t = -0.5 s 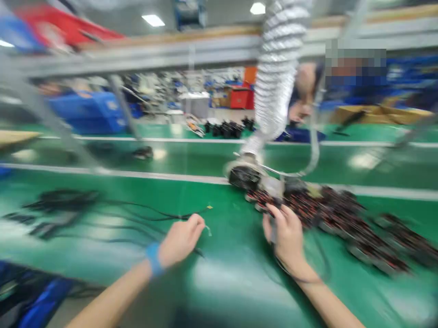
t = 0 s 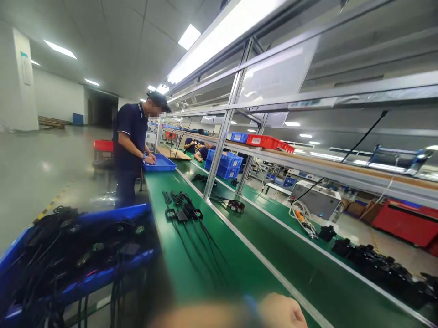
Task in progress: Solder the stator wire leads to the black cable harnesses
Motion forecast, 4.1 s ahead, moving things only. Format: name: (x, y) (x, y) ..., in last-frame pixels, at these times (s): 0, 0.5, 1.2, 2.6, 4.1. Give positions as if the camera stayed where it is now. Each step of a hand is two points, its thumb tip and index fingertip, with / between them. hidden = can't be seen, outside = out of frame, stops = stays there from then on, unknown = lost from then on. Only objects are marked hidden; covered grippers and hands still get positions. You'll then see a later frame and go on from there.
left hand: outside (278, 326)/(277, 326) outside outside outside

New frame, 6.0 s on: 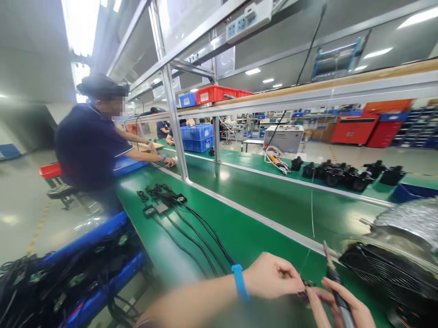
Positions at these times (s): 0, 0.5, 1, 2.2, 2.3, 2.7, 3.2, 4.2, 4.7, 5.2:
grey soldering iron: hidden hidden hidden outside outside outside outside (314, 307) (329, 310) (327, 315)
copper-wound stator: (306, 292) (304, 286) (306, 291) (306, 290) (306, 290) (306, 290) (306, 290) (295, 284) stops
thin solder wire: (312, 200) (304, 193) hidden (291, 216) (291, 217) (291, 216) (291, 213) (295, 198) (298, 197) (296, 201)
left hand: (305, 288)/(305, 289) (306, 316)/(305, 303) (307, 307)/(300, 304) (299, 287)/(294, 291) (299, 287)/(293, 291) (298, 285)/(293, 290) (299, 286)/(294, 291) (304, 284)/(294, 289) (303, 288)/(296, 293) (298, 282)/(291, 286)

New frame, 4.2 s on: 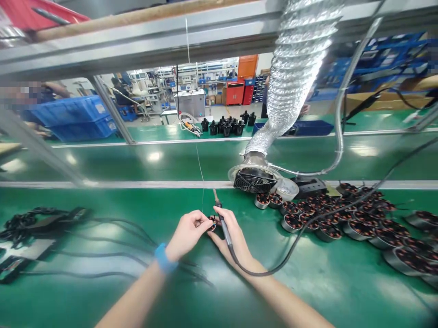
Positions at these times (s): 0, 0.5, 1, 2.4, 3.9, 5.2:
grey soldering iron: (225, 230) (230, 228) (229, 232) (262, 235) (230, 232) (258, 233)
right hand: (213, 231)/(216, 208) (221, 223)/(215, 209) (222, 225)/(216, 213) (246, 225)/(240, 227) (222, 226)/(217, 212) (242, 222)/(236, 224)

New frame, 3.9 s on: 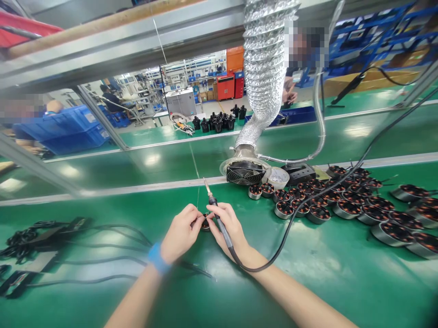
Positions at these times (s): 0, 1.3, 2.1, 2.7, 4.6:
grey soldering iron: (221, 224) (247, 221) (247, 221) (226, 222) (224, 210)
copper-wound stator: (205, 223) (207, 222) (207, 222) (206, 220) (216, 215)
black cable harness: (122, 227) (122, 227) (122, 227) (122, 227) (114, 240)
right hand: (214, 219)/(207, 207) (231, 214)/(226, 216) (231, 214)/(226, 216) (211, 223)/(214, 201) (213, 218)/(211, 200)

